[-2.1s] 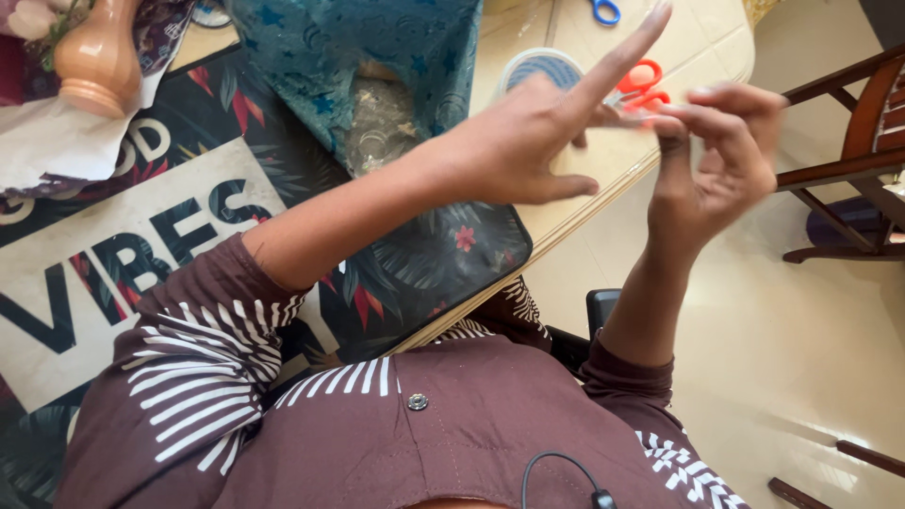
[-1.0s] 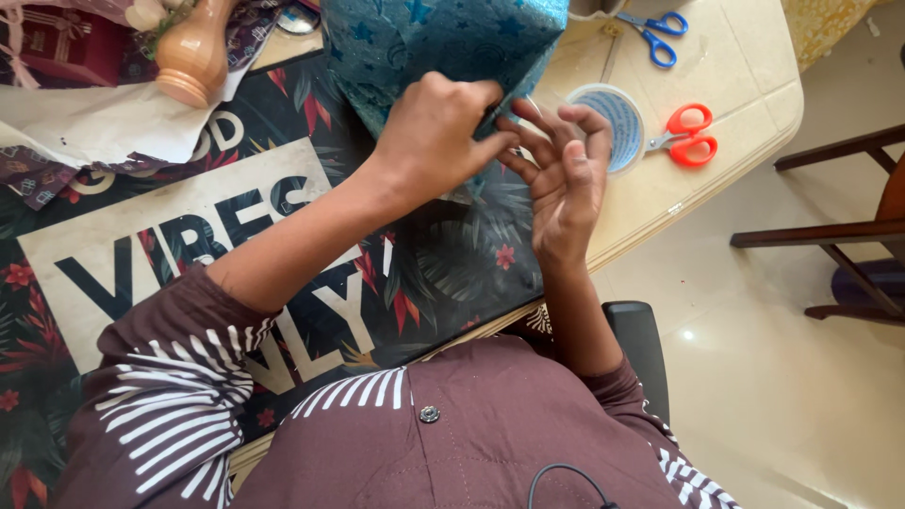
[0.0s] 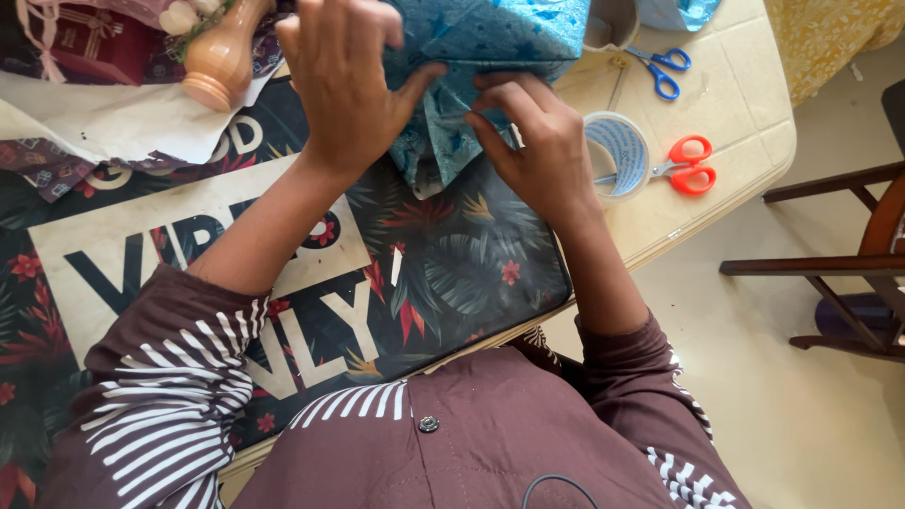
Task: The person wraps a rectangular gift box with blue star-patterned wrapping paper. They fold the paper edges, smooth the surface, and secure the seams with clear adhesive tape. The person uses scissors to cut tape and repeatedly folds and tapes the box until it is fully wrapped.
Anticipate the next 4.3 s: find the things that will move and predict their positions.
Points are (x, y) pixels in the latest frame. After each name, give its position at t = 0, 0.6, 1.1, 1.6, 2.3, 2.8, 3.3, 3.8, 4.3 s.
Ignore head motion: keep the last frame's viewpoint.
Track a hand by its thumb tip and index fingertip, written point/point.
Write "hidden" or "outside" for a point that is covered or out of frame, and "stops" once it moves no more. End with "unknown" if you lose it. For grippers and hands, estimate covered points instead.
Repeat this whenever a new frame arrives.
gift box in blue star wrapping paper: (467, 57) (430, 53) (415, 55) (445, 32) (445, 24) (450, 36) (447, 43) (456, 73) (452, 87)
left hand: (438, 67)/(391, 32) (433, 62)/outside (436, 60)/outside (443, 62)/outside (445, 68)/outside (440, 61)/outside (437, 62)/outside (383, 160)/(393, 148) (413, 209)/(418, 172)
right hand: (470, 116)/(485, 102) (456, 82)/(470, 76) (460, 51)/(474, 54) (457, 49)/outside (459, 47)/outside (463, 69)/(517, 3) (500, 22)/outside (485, 189)/(483, 177) (463, 200)/(447, 174)

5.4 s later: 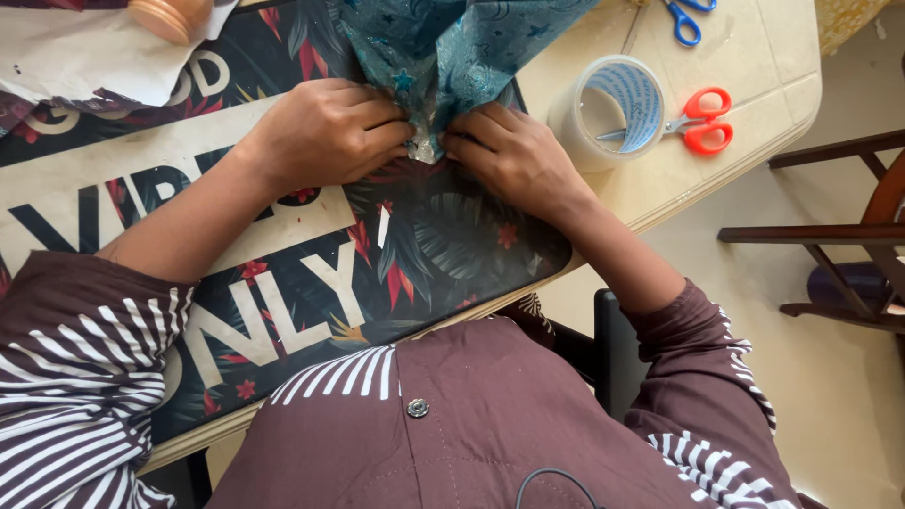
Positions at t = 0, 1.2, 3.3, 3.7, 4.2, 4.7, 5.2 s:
gift box in blue star wrapping paper: (452, 42) outside outside outside (607, 9) (606, 21) outside
roll of clear tape: (608, 113) (608, 113) (608, 113) (608, 113) (608, 113) (608, 113) (662, 108)
left hand: (398, 154)/(405, 132) (441, 62)/(444, 59) (490, 47)/outside (475, 18)/outside (474, 31)/outside (481, 38)/outside (559, 56)/outside
right hand: (461, 161)/(449, 144) (493, 74)/(506, 59) (531, 20)/outside (535, 20)/outside (543, 56)/outside (703, 106)/(729, 96) (728, 76)/(751, 63)

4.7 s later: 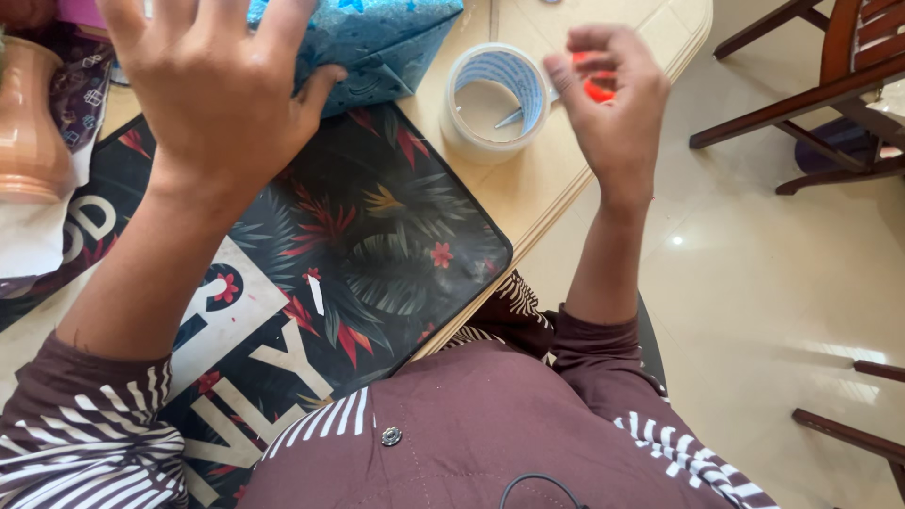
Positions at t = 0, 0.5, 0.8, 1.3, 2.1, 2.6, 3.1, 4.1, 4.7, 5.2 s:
gift box in blue star wrapping paper: (365, 42) (108, 221) stops
roll of clear tape: (493, 102) (498, 81) (464, 61) (141, 82) outside outside outside outside (6, 61) outside
left hand: (293, 86)/(280, 16) (341, 92)/outside (381, 145)/(381, 104) (15, 58)/outside outside outside outside outside outside outside
right hand: (548, 56)/(571, 35) (545, 25)/(562, 4) outside (285, 79)/outside (117, 29)/(175, 31) (214, 38)/outside outside outside outside outside

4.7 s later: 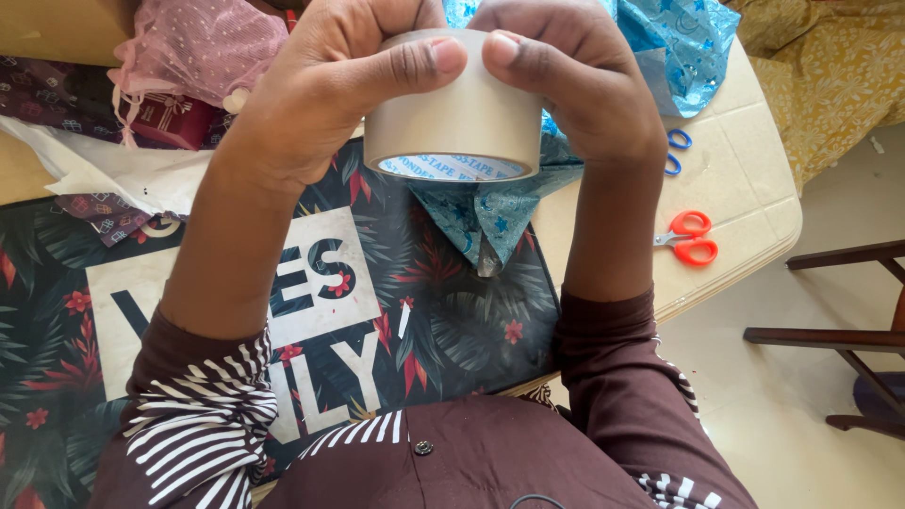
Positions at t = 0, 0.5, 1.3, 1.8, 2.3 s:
roll of clear tape: (452, 107) (460, 84) (435, 97) (466, 69) (445, 66)
left hand: (445, 54)/(456, 72) (390, 9)/outside (328, 30)/(364, 21) outside/(354, 33) (391, 25)/(402, 34)
right hand: (505, 44)/(481, 75) (566, 10)/(524, 46) (564, 106)/(513, 72) (558, 2)/(506, 31) outside/(487, 22)

